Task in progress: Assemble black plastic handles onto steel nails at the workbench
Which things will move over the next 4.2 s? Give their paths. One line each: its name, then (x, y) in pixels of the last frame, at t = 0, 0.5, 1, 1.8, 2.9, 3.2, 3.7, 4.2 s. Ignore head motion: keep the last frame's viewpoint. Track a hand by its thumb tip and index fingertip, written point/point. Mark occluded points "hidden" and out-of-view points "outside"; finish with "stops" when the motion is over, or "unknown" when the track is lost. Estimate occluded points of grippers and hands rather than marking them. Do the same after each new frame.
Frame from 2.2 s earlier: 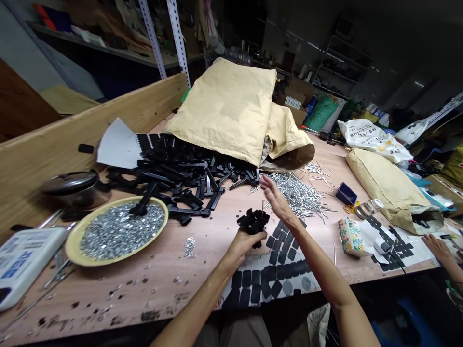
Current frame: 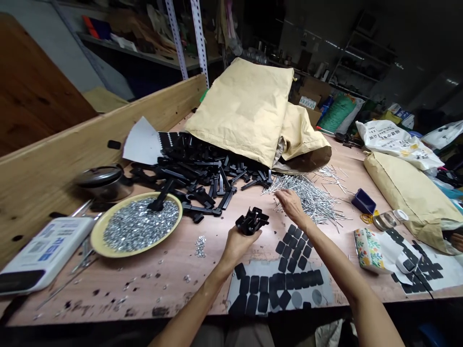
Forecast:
bunch of black plastic handles: (252, 221) (263, 225) (261, 224) (257, 223) (268, 210) (278, 213) (260, 208) (259, 211)
steel nail: (273, 194) (268, 217) hidden hidden hidden hidden hidden hidden
steel nail: hidden hidden (271, 206) (257, 218) hidden hidden hidden hidden
right hand: (277, 196)/(273, 196) (278, 214)/(262, 205) (273, 203)/(269, 206) (262, 210)/(267, 201) (268, 214)/(258, 212) (276, 212)/(270, 212) (259, 212)/(264, 199) (265, 215)/(267, 199)

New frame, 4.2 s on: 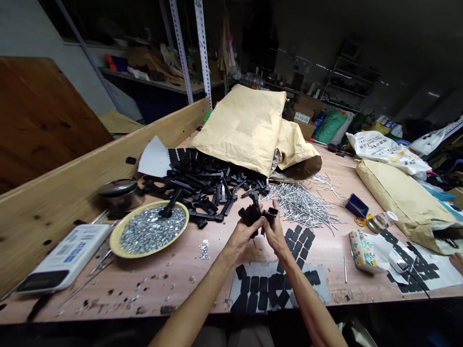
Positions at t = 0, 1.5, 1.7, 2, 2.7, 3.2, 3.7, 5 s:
bunch of black plastic handles: (257, 213) (244, 220) hidden hidden hidden hidden hidden hidden
black plastic handle with nail: hidden (234, 224) (231, 231) (251, 249) (164, 344) outside outside hidden
left hand: (266, 218)/(266, 209) (245, 214)/(243, 219) (234, 211)/(239, 216) (268, 278)/(271, 269) (186, 287)/(192, 276) (195, 281)/(206, 269) (209, 282)/(219, 268) (215, 291)/(229, 283)
right hand: (263, 216)/(264, 203) (253, 223)/(256, 218) (243, 250)/(238, 252) (271, 260)/(269, 264) (208, 252)/(206, 256) (207, 257)/(211, 252) (216, 270)/(218, 263) (226, 282)/(220, 283)

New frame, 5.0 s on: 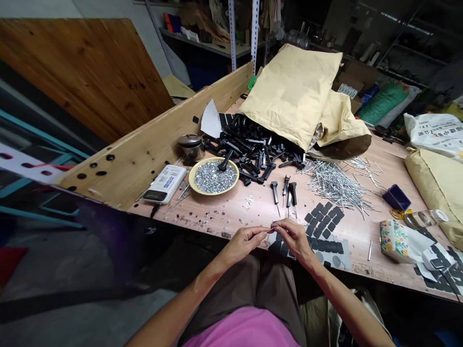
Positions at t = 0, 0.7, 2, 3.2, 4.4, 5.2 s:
black plastic handle with nail: (275, 192) (275, 192) (275, 192) (274, 194) (277, 222) (269, 227)
left hand: (266, 233)/(273, 231) (263, 233)/(271, 229) (280, 231)/(285, 231) (273, 208)/(282, 210) (306, 220)/(310, 221) (298, 226)/(291, 221)
right hand: (276, 228)/(269, 229) (278, 228)/(274, 231) (289, 226)/(284, 229) (331, 218)/(326, 216) (331, 223)/(326, 224) (402, 295)/(396, 290)

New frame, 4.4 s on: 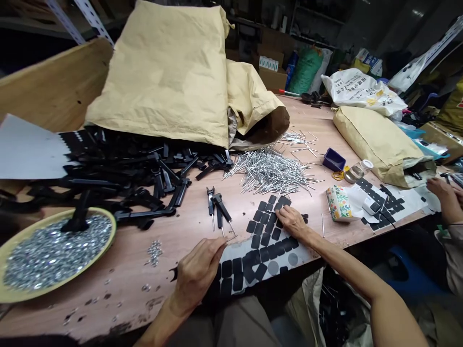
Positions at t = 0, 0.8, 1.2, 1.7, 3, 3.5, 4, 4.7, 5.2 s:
black plastic handle with nail: (181, 270) (170, 297) outside outside hidden hidden hidden hidden (194, 309)
left hand: (223, 245)/(229, 243) (204, 267)/(201, 258) (152, 289)/(163, 273) (133, 308)/(156, 283) (181, 294)/(198, 279) (179, 294)/(198, 279) (185, 297)/(204, 283) (183, 300)/(202, 281) (203, 255)/(210, 245)
right hand: (279, 213)/(276, 215) (352, 264)/(348, 259) (301, 270)/(300, 262) (201, 258)/(203, 262) (186, 284)/(191, 280) (188, 285)/(191, 279) (189, 296)/(192, 290) (191, 283)/(205, 286) (210, 267)/(212, 265)

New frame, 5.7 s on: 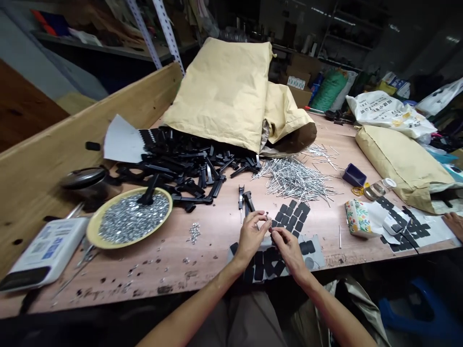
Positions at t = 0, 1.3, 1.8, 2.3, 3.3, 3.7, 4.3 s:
black plastic handle with nail: (278, 247) (313, 231) hidden hidden hidden hidden hidden
black plastic handle with nail: (250, 201) (245, 234) (203, 297) (162, 340) (160, 320) (172, 322) hidden
left hand: (268, 220)/(270, 220) (255, 227)/(259, 223) (226, 256)/(231, 248) (187, 270)/(196, 256) (191, 251)/(207, 239) (200, 254)/(213, 240) (210, 258)/(219, 252)
right hand: (274, 230)/(269, 231) (291, 227)/(293, 231) (352, 284)/(354, 278) (209, 224)/(205, 224) (196, 236)/(205, 231) (211, 247)/(201, 250) (212, 250)/(210, 252)

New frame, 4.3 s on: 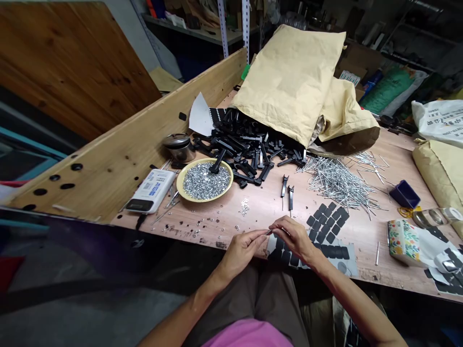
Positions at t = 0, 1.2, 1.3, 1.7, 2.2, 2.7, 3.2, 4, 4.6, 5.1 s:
black plastic handle with nail: hidden hidden (273, 249) (312, 254) (356, 232) (359, 229) (351, 238) hidden hidden hidden
black plastic handle with nail: (291, 199) (291, 199) (291, 199) (291, 199) (288, 199) (296, 207) (291, 232) hidden hidden hidden
black plastic handle with nail: (284, 186) (284, 186) (284, 186) (284, 186) (283, 187) (265, 186) stops
left hand: (269, 236)/(272, 233) (279, 233)/(281, 231) (284, 229)/(284, 225) (299, 219)/(304, 217) (292, 215)/(294, 217) (311, 223)/(314, 227) (308, 228)/(302, 229) (269, 249)/(270, 239) (231, 233)/(234, 224) (248, 229)/(254, 222)
right hand: (274, 231)/(267, 231) (292, 225)/(287, 237) (292, 231)/(285, 235) (312, 230)/(305, 233) (341, 213)/(338, 216) (335, 224)/(330, 227) (334, 224)/(331, 230) (370, 299)/(373, 294) (251, 207)/(250, 211) (251, 215)/(252, 222)

